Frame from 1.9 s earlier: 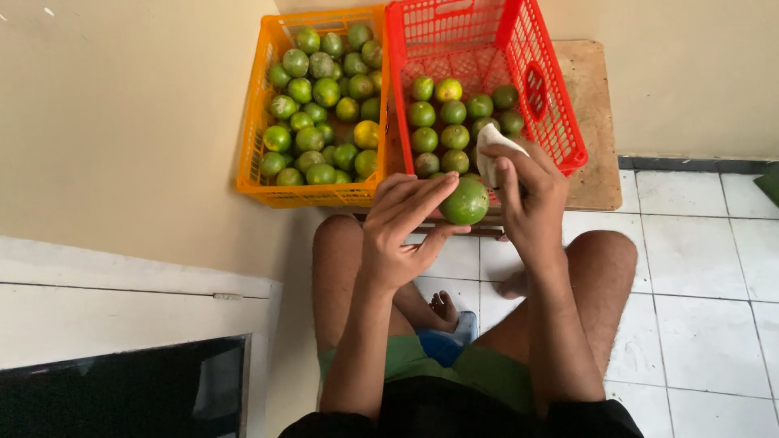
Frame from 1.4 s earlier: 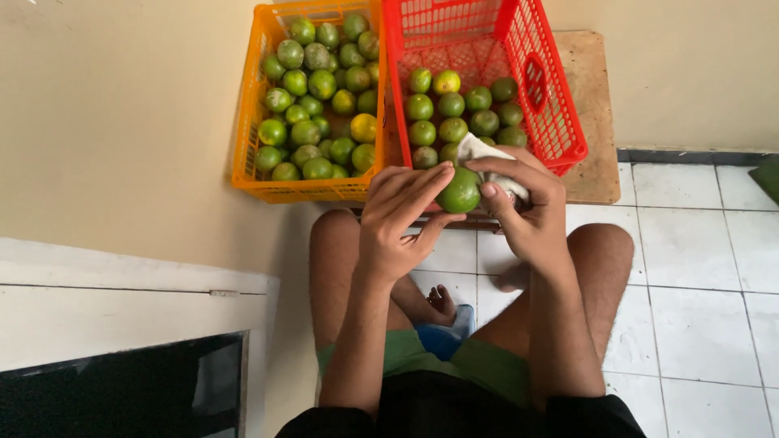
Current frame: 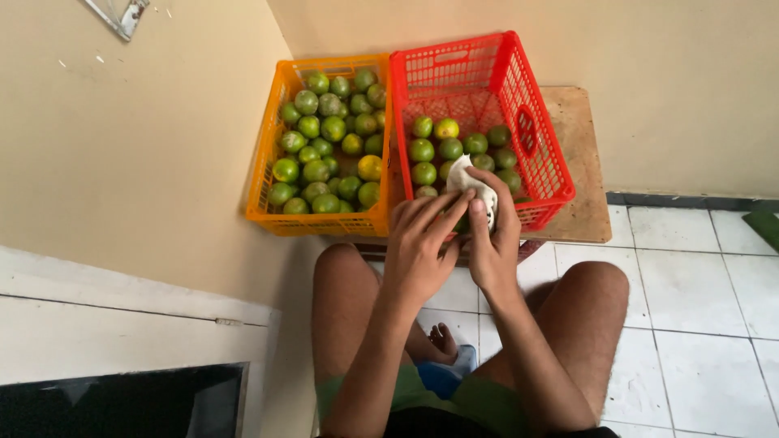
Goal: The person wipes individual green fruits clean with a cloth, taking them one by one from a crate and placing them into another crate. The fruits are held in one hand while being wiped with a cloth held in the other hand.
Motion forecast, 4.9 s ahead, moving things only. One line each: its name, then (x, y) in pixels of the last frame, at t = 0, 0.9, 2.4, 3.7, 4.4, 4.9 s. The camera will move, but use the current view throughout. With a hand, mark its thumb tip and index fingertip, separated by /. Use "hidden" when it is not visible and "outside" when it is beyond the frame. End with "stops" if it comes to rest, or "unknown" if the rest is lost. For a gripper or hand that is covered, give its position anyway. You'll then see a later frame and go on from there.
green citrus fruit: (463, 220) (486, 220) (442, 175) (476, 122) stops
white cloth: (472, 186) (508, 203) (518, 165) (511, 163) (509, 161) (512, 157)
left hand: (469, 228)/(475, 191) (486, 231)/(486, 204) (457, 189)/(445, 153) (469, 125)/(478, 116) (464, 114)/(470, 121) (478, 112)/(483, 114)
right hand: (476, 200)/(469, 170) (485, 237)/(480, 206) (528, 150)/(513, 147) (508, 154)/(515, 159) (506, 151)/(511, 157) (508, 148)/(512, 153)

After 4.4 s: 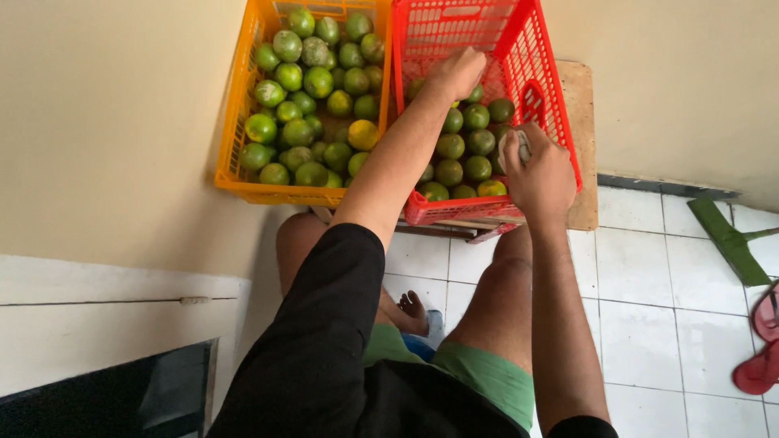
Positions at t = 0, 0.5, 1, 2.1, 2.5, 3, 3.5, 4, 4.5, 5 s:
white cloth: (515, 148) (519, 144) (514, 144) (515, 143) (514, 142) (516, 142) (522, 140) (482, 182) (502, 198) (493, 169)
green citrus fruit: (355, 82) (355, 82) (355, 82) (352, 80) (339, 68) (352, 57) (397, 197) (456, 208) (484, 223) (466, 219)
left hand: (460, 79)/(467, 88) (476, 78)/(480, 82) (476, 54)/(474, 38) (355, 93)/(356, 57) (340, 75)/(344, 51) (361, 67)/(361, 28) (413, 195)/(422, 153) (475, 227)/(459, 171) (485, 227)/(483, 188) (469, 219)/(453, 171)
right hand: (514, 138)/(517, 144) (516, 134)/(519, 139) (511, 133)/(514, 129) (510, 132)/(515, 133) (510, 133)/(515, 130) (510, 134)/(516, 135) (516, 133)/(520, 120) (450, 230)/(437, 185) (481, 221)/(483, 185) (509, 199)/(524, 163)

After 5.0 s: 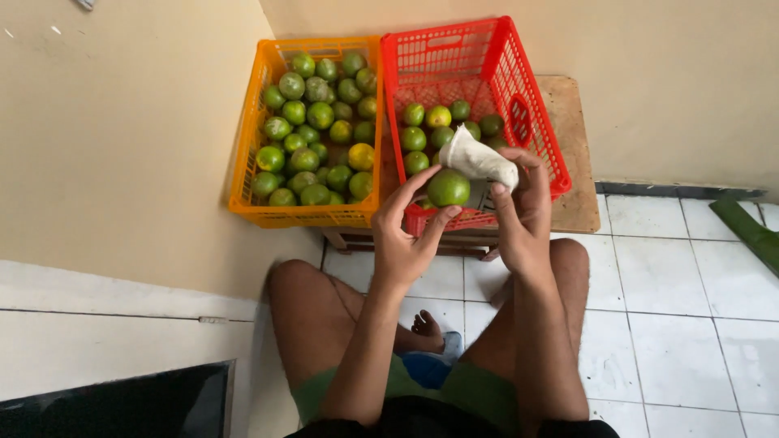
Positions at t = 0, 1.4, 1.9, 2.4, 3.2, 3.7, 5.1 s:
white cloth: (480, 162) (486, 186) (493, 178) (496, 186) (498, 206) (516, 179) (508, 182)
green citrus fruit: (448, 190) (459, 203) (463, 186) (464, 186) (468, 210) (482, 203) (477, 205)
left hand: (461, 205)/(442, 164) (469, 218)/(453, 179) (469, 205)/(456, 163) (470, 207)/(457, 161) (469, 224)/(474, 184) (485, 223)/(478, 178) (484, 225)/(468, 184)
right hand: (497, 187)/(507, 154) (491, 203)/(472, 178) (493, 181)/(500, 156) (486, 190)/(502, 164) (471, 215)/(470, 202) (527, 175)/(525, 165) (505, 187)/(494, 178)

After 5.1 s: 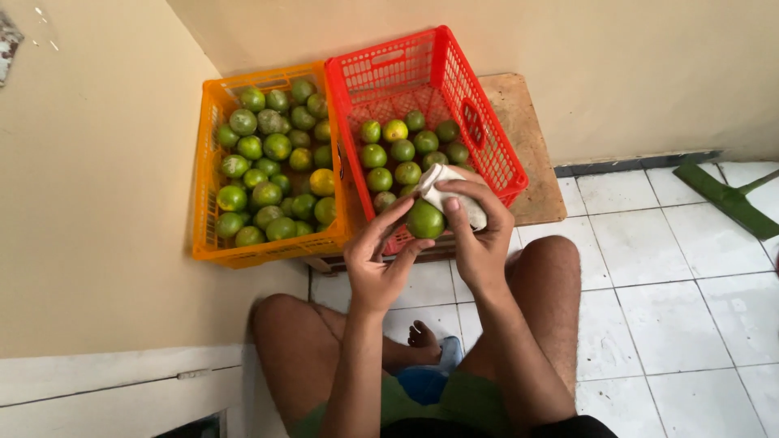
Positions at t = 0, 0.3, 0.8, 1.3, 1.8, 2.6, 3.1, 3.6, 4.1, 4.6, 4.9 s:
white cloth: (452, 192) (428, 187) (449, 191) (456, 189) (446, 193) (417, 197) (454, 195) (434, 210) (426, 192) (427, 191) (427, 186)
green citrus fruit: (426, 219) (447, 228) (429, 216) (422, 210) (419, 214) (394, 215) (428, 224) (411, 213) (404, 219) (400, 207) (412, 216)
left hand: (437, 239)/(413, 200) (458, 246)/(435, 212) (435, 232)/(423, 197) (432, 230)/(407, 190) (431, 233)/(406, 196) (409, 236)/(369, 200) (431, 243)/(419, 199) (421, 232)/(397, 195) (409, 235)/(396, 200) (411, 224)/(388, 189) (420, 236)/(398, 198)
right hand: (449, 198)/(438, 190) (456, 191)/(440, 181) (432, 200)/(438, 184) (461, 193)/(449, 183) (437, 208)/(432, 191) (423, 200)/(416, 179) (455, 205)/(440, 200) (435, 190)/(414, 180) (422, 203)/(408, 198) (416, 209)/(405, 198) (435, 204)/(415, 194)

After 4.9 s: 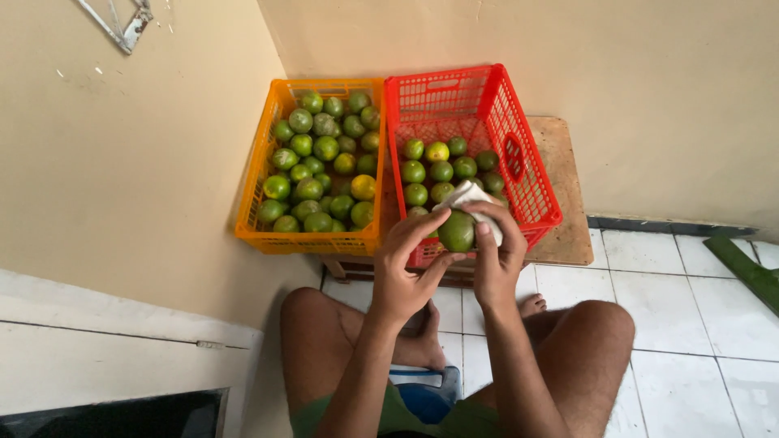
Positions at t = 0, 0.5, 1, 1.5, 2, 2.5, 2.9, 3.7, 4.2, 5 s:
white cloth: (475, 204) (474, 220) (433, 215) (467, 221) (453, 245) (470, 220) (453, 216) (544, 246) (461, 236) (494, 214)
green citrus fruit: (456, 230) (445, 224) (456, 226) (448, 239) (450, 234) (453, 230) (449, 229) (431, 223) (436, 240) (431, 238)
left hand: (460, 250)/(447, 211) (449, 241)/(441, 221) (465, 243)/(451, 216) (453, 258)/(438, 224) (444, 262)/(445, 236) (461, 252)/(444, 210) (466, 247)/(447, 206) (450, 249)/(414, 211) (453, 254)/(435, 220) (447, 259)/(425, 212)
right hand: (480, 223)/(462, 211) (449, 249)/(444, 218) (485, 223)/(455, 190) (455, 249)/(450, 216) (440, 256)/(434, 235) (484, 222)/(460, 205) (472, 222)/(451, 199) (538, 234)/(592, 241) (448, 265)/(438, 230) (471, 214)/(472, 204)

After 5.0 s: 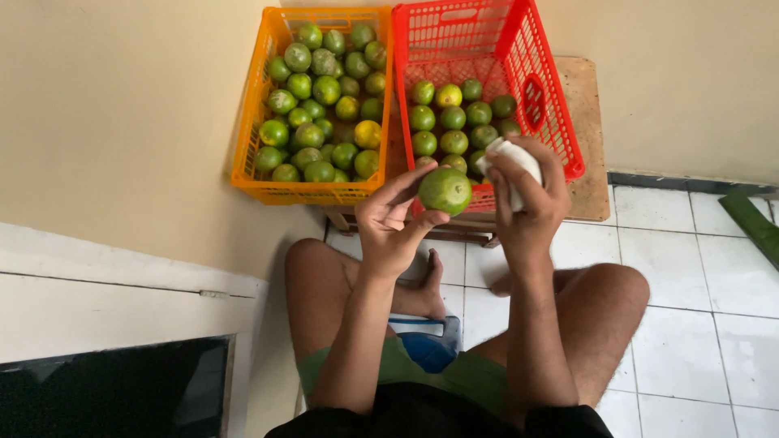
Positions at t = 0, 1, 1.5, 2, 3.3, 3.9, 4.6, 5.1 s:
white cloth: (514, 167) (539, 176) (530, 172) (519, 187) (511, 217) (503, 196) (508, 191) (480, 202)
green citrus fruit: (444, 192) (457, 199) (455, 196) (456, 199) (470, 214) (473, 222) (473, 197) (450, 197)
left hand: (461, 215)/(438, 163) (472, 224)/(451, 176) (470, 218)/(449, 172) (470, 218)/(451, 176) (482, 236)/(471, 197) (474, 247)/(462, 196) (479, 222)/(450, 195) (465, 223)/(449, 173)
right hand: (489, 166)/(490, 156) (526, 167)/(516, 154) (519, 165)/(511, 157) (508, 186)/(499, 172) (492, 237)/(480, 217) (514, 193)/(480, 194) (513, 187)/(495, 171) (470, 224)/(463, 194)

